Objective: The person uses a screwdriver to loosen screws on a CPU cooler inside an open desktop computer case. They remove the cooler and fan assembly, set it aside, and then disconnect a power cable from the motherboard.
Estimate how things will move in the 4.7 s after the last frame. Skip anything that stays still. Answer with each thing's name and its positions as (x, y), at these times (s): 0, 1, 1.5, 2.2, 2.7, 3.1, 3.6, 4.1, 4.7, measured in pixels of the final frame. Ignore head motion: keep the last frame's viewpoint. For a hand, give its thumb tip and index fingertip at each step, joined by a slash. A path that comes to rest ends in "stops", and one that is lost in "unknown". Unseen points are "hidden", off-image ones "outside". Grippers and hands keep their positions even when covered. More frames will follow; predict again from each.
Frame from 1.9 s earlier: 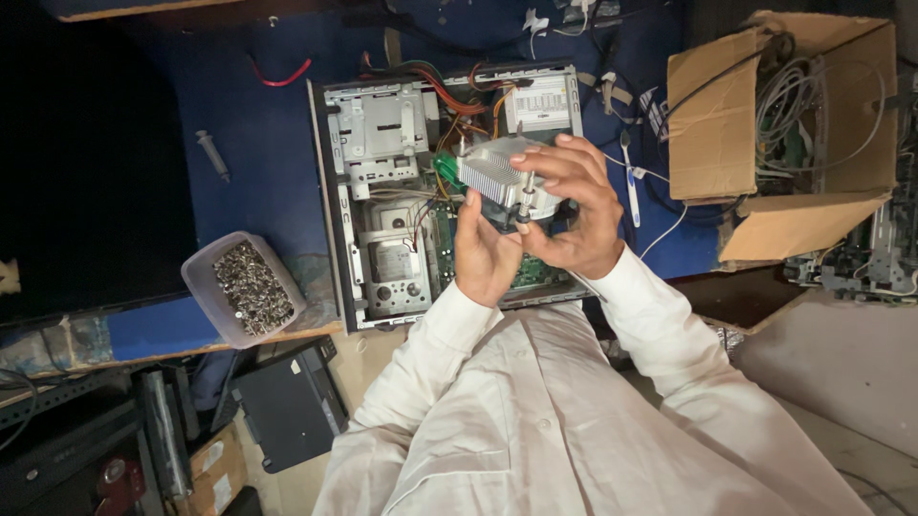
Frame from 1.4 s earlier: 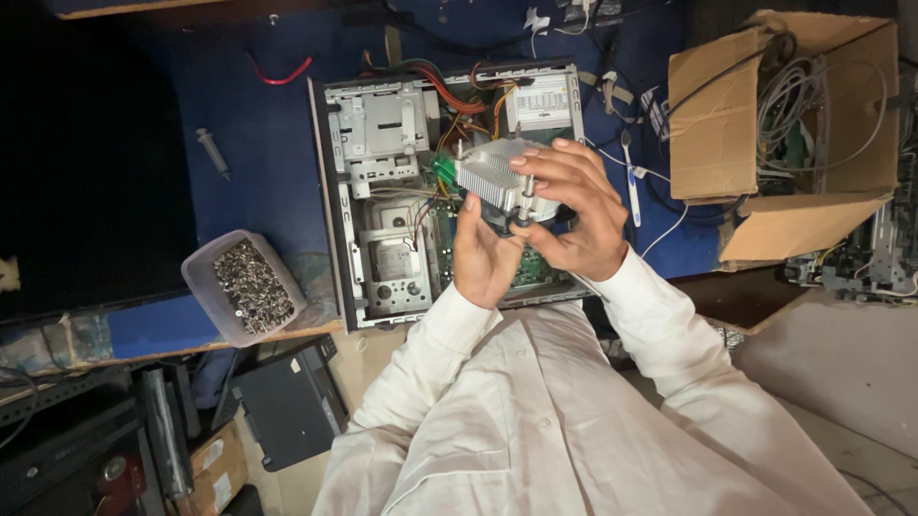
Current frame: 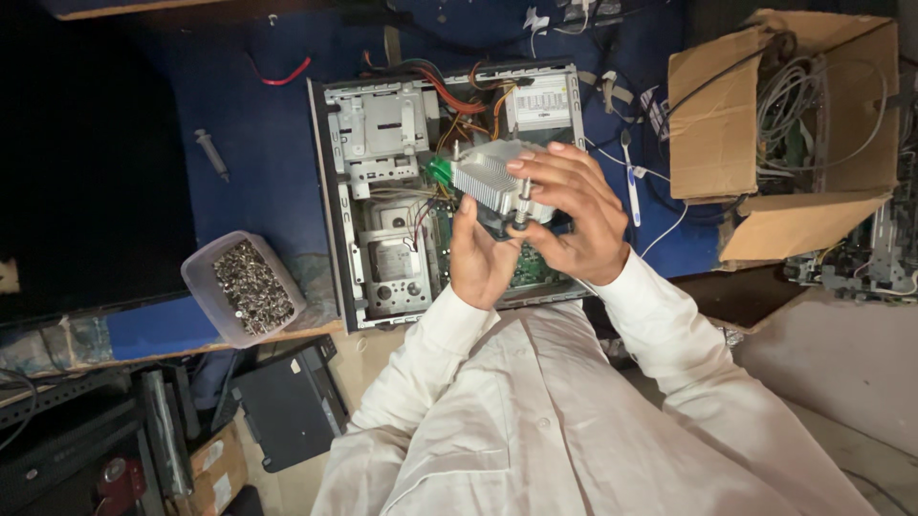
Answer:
CPU cooler with finned heatsink and black fan: (505, 185) (515, 171) (533, 182) (504, 195) (504, 197) (502, 197) (501, 200) (496, 200) (490, 202)
green-handled screwdriver: (443, 173) (456, 209) (470, 194) (417, 196) (416, 201) (416, 205) (417, 209) (416, 208) (412, 214)
left hand: (465, 199)/(495, 167) (522, 226)/(472, 196) (471, 190)/(490, 170) (469, 236)/(453, 167) (471, 239)/(451, 174) (472, 239)/(459, 170) (471, 246)/(452, 183) (466, 243)/(447, 180) (463, 245)/(442, 185)
right hand: (515, 226)/(536, 192) (514, 223)/(550, 165) (576, 216)/(587, 160) (549, 241)/(567, 182) (553, 228)/(564, 180) (550, 230)/(556, 179) (547, 238)/(556, 186) (544, 231)/(549, 186) (540, 241)/(545, 189)

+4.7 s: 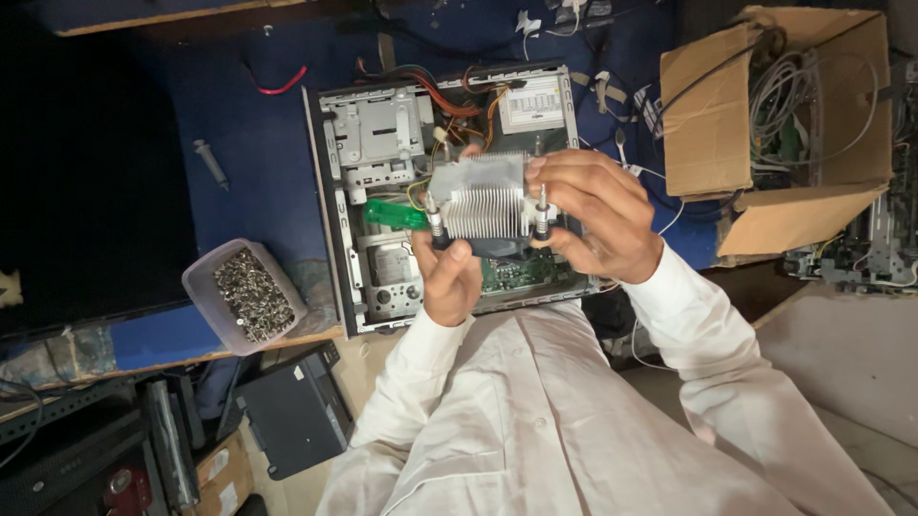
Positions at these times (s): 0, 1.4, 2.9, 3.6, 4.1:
CPU cooler with finned heatsink and black fan: (485, 204) (460, 220) (456, 255) (469, 253) (484, 203)
green-handled screwdriver: (409, 218) (515, 280) (430, 189) (436, 188) (399, 178)
left hand: (460, 247)/(438, 188) (432, 207)/(486, 187) (517, 261)/(498, 202) (531, 278)/(510, 208) (456, 245)/(444, 154)
right hand: (534, 240)/(538, 188) (513, 252)/(526, 198) (531, 287)/(528, 236) (542, 277)/(538, 232) (569, 216)/(580, 149)

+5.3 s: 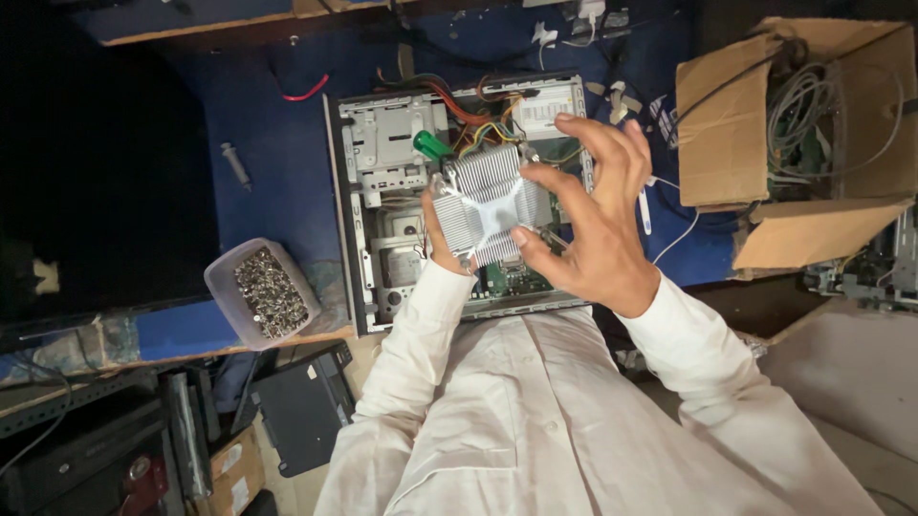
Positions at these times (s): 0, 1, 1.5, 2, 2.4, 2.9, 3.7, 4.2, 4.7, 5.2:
CPU cooler with finned heatsink and black fan: (491, 209) (523, 190) (554, 248) (645, 201) (616, 199) (629, 198) stops
green-handled screwdriver: (435, 148) (492, 226) (528, 274) (379, 253) (393, 247) (391, 237) (520, 267) (644, 237) (739, 243) (785, 253)
left hand: (427, 182)/(475, 165) (525, 238)/(484, 203) (553, 276)/(522, 247) (414, 240)/(389, 241) (421, 245)/(401, 236) (416, 239)/(396, 228) (531, 287)/(546, 257) (478, 256)/(476, 231) (421, 244)/(424, 222) (412, 247)/(415, 230)
right hand: (514, 234)/(530, 174) (531, 234)/(569, 137) (557, 241)/(556, 212) (667, 210)/(681, 201) (628, 200)/(639, 195) (634, 203)/(659, 194) (563, 275)/(558, 279) (670, 229)/(678, 216) (785, 247)/(798, 242) (833, 259)/(855, 247)

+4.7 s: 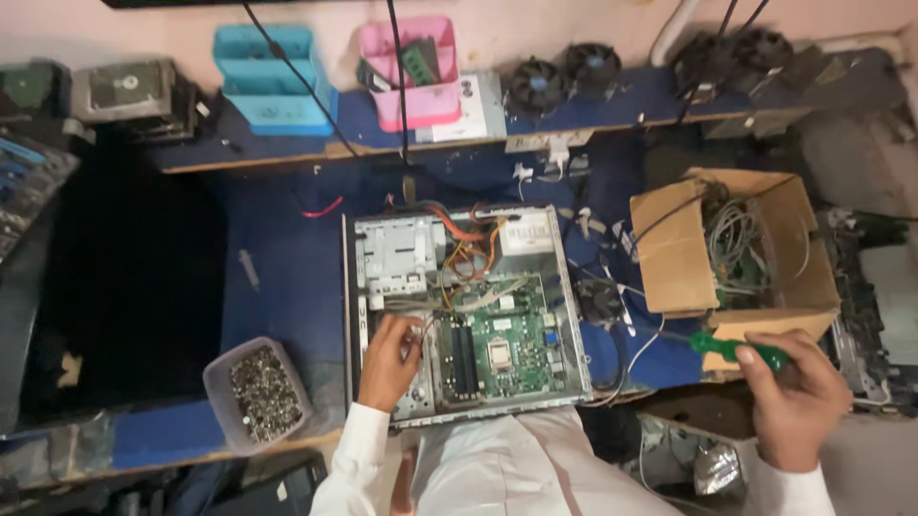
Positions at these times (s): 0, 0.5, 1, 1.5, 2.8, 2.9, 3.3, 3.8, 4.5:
green-handled screwdriver: (703, 344) (744, 353) (526, 325) (397, 328) (479, 340) (482, 337) (477, 342) (474, 356) (343, 356)
gray cable with white connector: (479, 301) (479, 301) (479, 301) (479, 301) (479, 301) (479, 301) (479, 301) (477, 303) (460, 303)
left hand: (416, 344)/(420, 323) (407, 347)/(411, 331) (512, 336)/(508, 297) (411, 360)/(428, 338) (476, 368)/(490, 333) (483, 367)/(490, 333) (478, 361)/(474, 319) (478, 377)/(485, 352) (367, 370)/(371, 356)
right hand: (741, 348)/(751, 343) (785, 358)/(800, 348) (532, 346)/(539, 326) (498, 323)/(486, 298) (525, 344)/(507, 314) (528, 351)/(507, 317) (517, 359)/(508, 316) (500, 297)/(507, 281) (476, 280)/(477, 277)

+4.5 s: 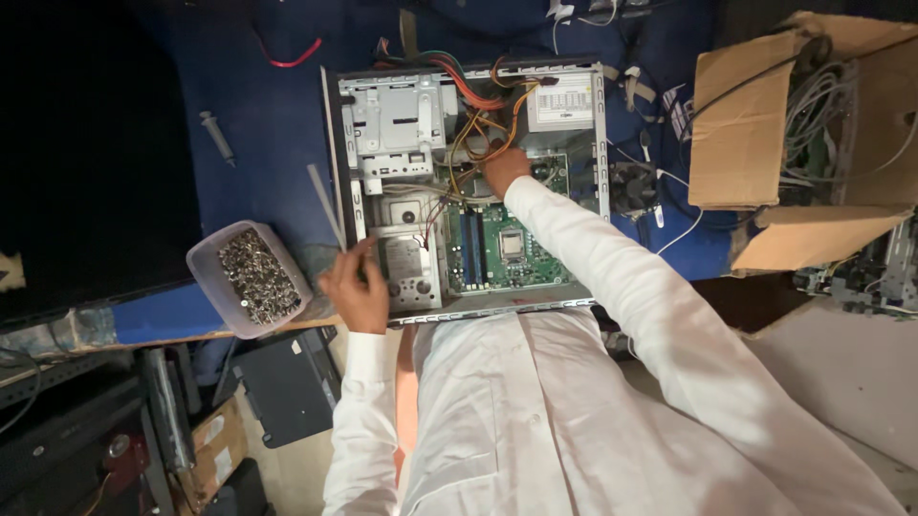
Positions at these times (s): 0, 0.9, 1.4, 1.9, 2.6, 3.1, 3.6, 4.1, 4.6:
green-handled screwdriver: (340, 241) (321, 243) stops
right hand: (486, 155)/(487, 151) (493, 165)/(489, 161) (485, 166)/(485, 162) (470, 147)/(482, 144) (483, 155)/(484, 150) (488, 165)/(494, 154) (488, 163)/(489, 156) (478, 158)/(483, 153) (495, 172)/(495, 166)

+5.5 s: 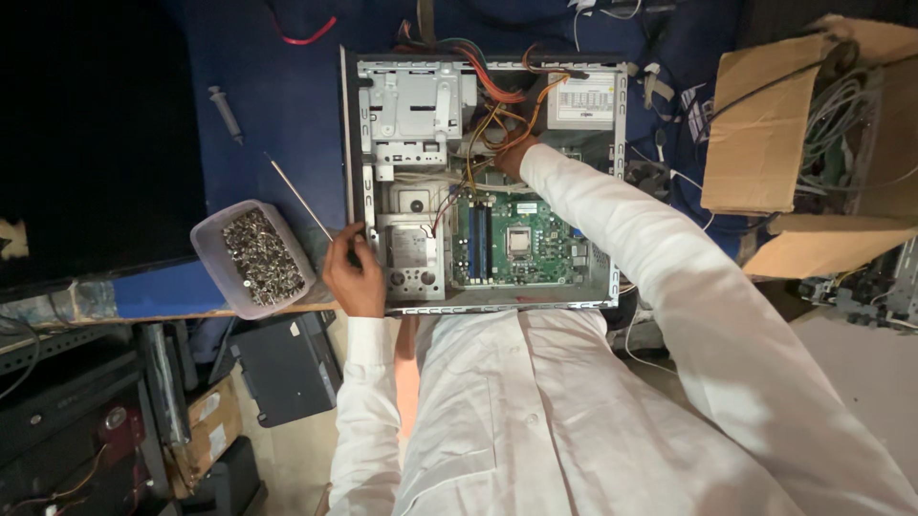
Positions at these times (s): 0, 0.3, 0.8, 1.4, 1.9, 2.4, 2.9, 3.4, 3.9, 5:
green-handled screwdriver: (326, 232) (322, 230) (323, 232) (322, 234) (535, 229) (489, 153) (471, 195) (417, 197) (417, 195) (416, 188)
gray cable with white connector: (489, 186) (497, 181) (495, 202) (502, 201) (519, 197) (512, 195) (504, 194) (498, 198) (502, 191) (499, 186)
left hand: (356, 239)/(359, 226) (357, 241)/(360, 230) (355, 237)/(358, 225) (354, 239)/(356, 227) (542, 270)/(547, 246) (487, 184)/(498, 173) (454, 221)/(476, 202) (402, 222)/(419, 204) (405, 224)/(421, 208) (409, 211)/(418, 195)
right hand: (492, 150)/(496, 144) (511, 184)/(508, 179) (511, 173)/(516, 160) (539, 178)/(540, 155) (557, 234)/(542, 224) (544, 171)/(547, 162) (535, 157)/(541, 159) (535, 155)/(538, 160) (534, 142)/(536, 147) (535, 153)/(535, 154)

